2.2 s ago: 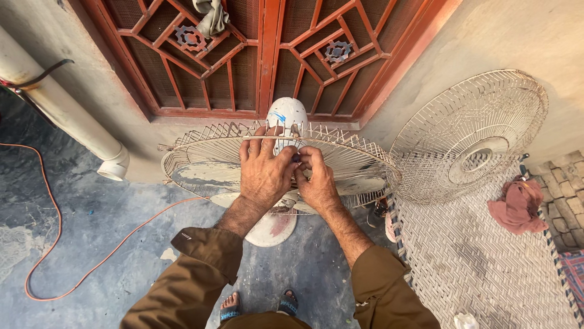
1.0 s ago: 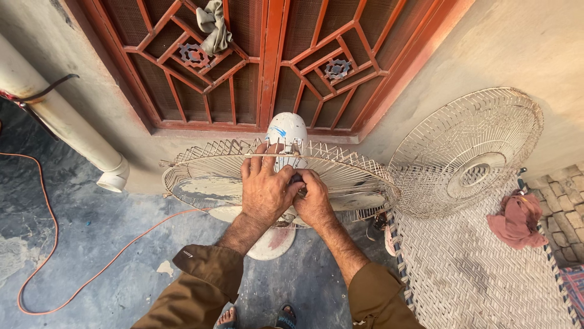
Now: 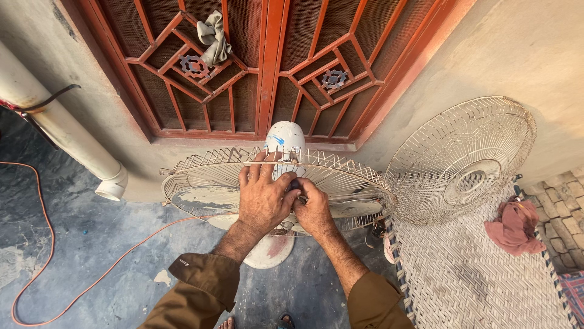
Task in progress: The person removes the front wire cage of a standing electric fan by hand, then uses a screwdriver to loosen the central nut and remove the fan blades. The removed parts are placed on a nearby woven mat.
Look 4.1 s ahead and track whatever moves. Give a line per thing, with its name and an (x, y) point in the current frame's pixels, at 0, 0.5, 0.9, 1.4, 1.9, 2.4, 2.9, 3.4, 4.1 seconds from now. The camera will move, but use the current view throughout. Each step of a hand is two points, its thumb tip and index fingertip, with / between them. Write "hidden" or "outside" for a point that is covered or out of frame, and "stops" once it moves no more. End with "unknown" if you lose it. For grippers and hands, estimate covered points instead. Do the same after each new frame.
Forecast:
purple-handled screwdriver: (296, 186) (295, 185) (299, 185) (315, 181) (361, 163) (336, 144) (309, 144) (306, 145) (305, 149)
left hand: (298, 193)/(291, 177) (297, 191)/(293, 177) (297, 191)/(292, 172) (294, 191)/(288, 164) (283, 176)/(283, 151) (292, 186)/(286, 146) (289, 186)/(285, 145) stops
right hand: (292, 196)/(292, 182) (293, 195)/(294, 179) (296, 194)/(298, 178) (309, 188)/(315, 168) (361, 168)/(383, 144) (331, 149)/(350, 122) (306, 148)/(314, 126) (311, 140)/(318, 117) (320, 141)/(329, 119)

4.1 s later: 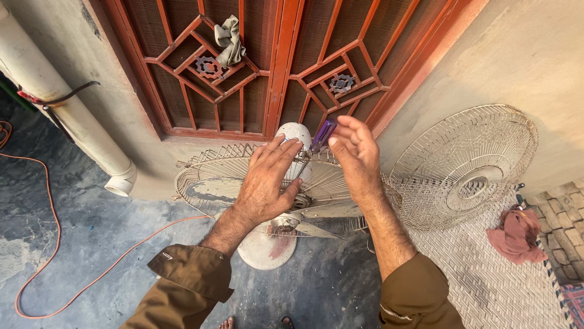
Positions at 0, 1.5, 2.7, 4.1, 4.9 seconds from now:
left hand: (299, 182)/(299, 143) (261, 195)/(265, 191) (261, 193)/(264, 192) (258, 195)/(262, 194) (273, 228)/(273, 223)
right hand: (333, 139)/(341, 118) (323, 215)/(322, 213) (322, 215)/(322, 212) (322, 217)/(323, 217) (299, 238)/(299, 234)

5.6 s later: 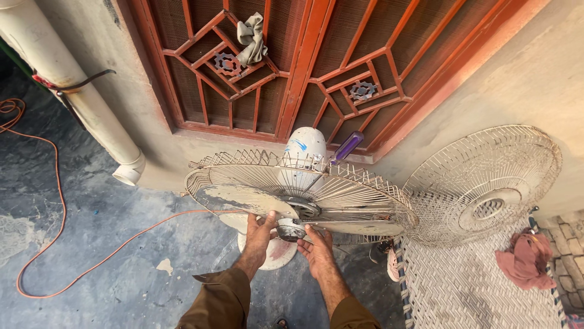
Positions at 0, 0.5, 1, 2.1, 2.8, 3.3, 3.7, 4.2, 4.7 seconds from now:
worn white fan blade assembly: (290, 228) (290, 232) (289, 234) (301, 246) (319, 260) (342, 275) (382, 305) outside outside
left hand: (273, 213)/(264, 210) (267, 215)/(263, 216) (268, 217)/(263, 217) (268, 224)/(269, 223) (274, 229)/(276, 229) (290, 229)/(289, 221) (334, 256)/(330, 253) (418, 292)/(413, 279) (464, 311)/(458, 301)
right hand: (308, 227)/(319, 225) (310, 229)/(311, 229) (311, 230)/(312, 232) (325, 245)/(325, 246) (346, 262)/(344, 261) (371, 278)/(369, 276) (404, 305)/(402, 302) (451, 328)/(451, 323) outside

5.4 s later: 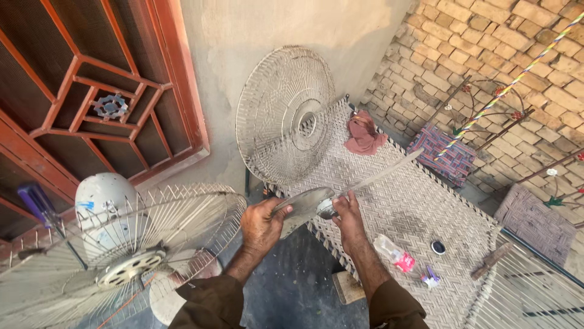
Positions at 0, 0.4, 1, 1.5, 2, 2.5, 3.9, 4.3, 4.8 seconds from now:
worn white fan blade assembly: (326, 207) (327, 194) (343, 149) (333, 148) (326, 142) (321, 140) (319, 149) stops
left hand: (291, 205)/(287, 201) (299, 190)/(294, 185) (322, 149)/(318, 149) (320, 146)/(318, 147) (295, 147)/(293, 138) (292, 155)/(273, 136) (251, 180)/(234, 157) (185, 211)/(162, 184) (41, 245)/outside
right hand: (337, 200)/(351, 192) (332, 188)/(344, 182) (340, 147)/(333, 153) (334, 136)/(326, 146) (326, 135)/(320, 144) (320, 134)/(316, 142) (251, 158)/(239, 151) (193, 175)/(179, 160) (94, 199)/(92, 163)

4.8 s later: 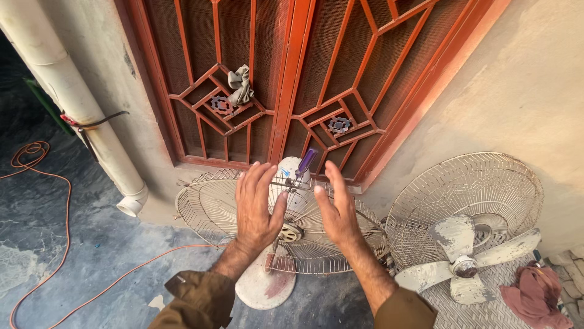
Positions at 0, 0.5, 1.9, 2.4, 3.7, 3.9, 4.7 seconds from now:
purple-handled screwdriver: (300, 173) (302, 169) (358, 151) (339, 208) (308, 216) (302, 211) (302, 235)
white pedestal fan with rear wire cage: (287, 220) (287, 220) (287, 220) (280, 225) (279, 212) stops
left hand: (284, 194)/(274, 169) (282, 194)/(282, 180) (278, 201)/(278, 182) (265, 199)/(270, 180) (290, 183)/(245, 138) (285, 180)/(246, 135) (279, 180)/(240, 138)
right hand: (319, 187)/(330, 163) (295, 169)/(297, 163) (350, 147)/(348, 156) (331, 202)/(338, 209) (303, 206)/(295, 203) (298, 204)/(288, 204) (302, 240)/(305, 229)

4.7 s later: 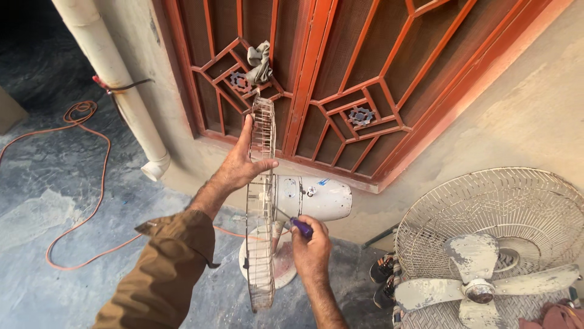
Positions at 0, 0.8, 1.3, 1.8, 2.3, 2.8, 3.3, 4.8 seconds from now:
purple-handled screwdriver: (296, 223) (291, 235) (294, 231) (292, 230) (290, 228) (290, 224) (292, 223) (290, 228)
left hand: (278, 162)/(246, 114) (286, 161)/(261, 120) (289, 242)/(287, 230) (287, 234)/(299, 230) (285, 231)/(302, 226) (282, 219)/(302, 220) (289, 227)/(304, 223) (282, 227)/(303, 231)
right hand: (295, 229)/(301, 218) (291, 239)/(291, 225) (295, 238)/(295, 223) (295, 235)/(293, 222) (296, 239)/(288, 218) (284, 233)/(292, 217) (294, 230)/(303, 223) (286, 234)/(299, 227)

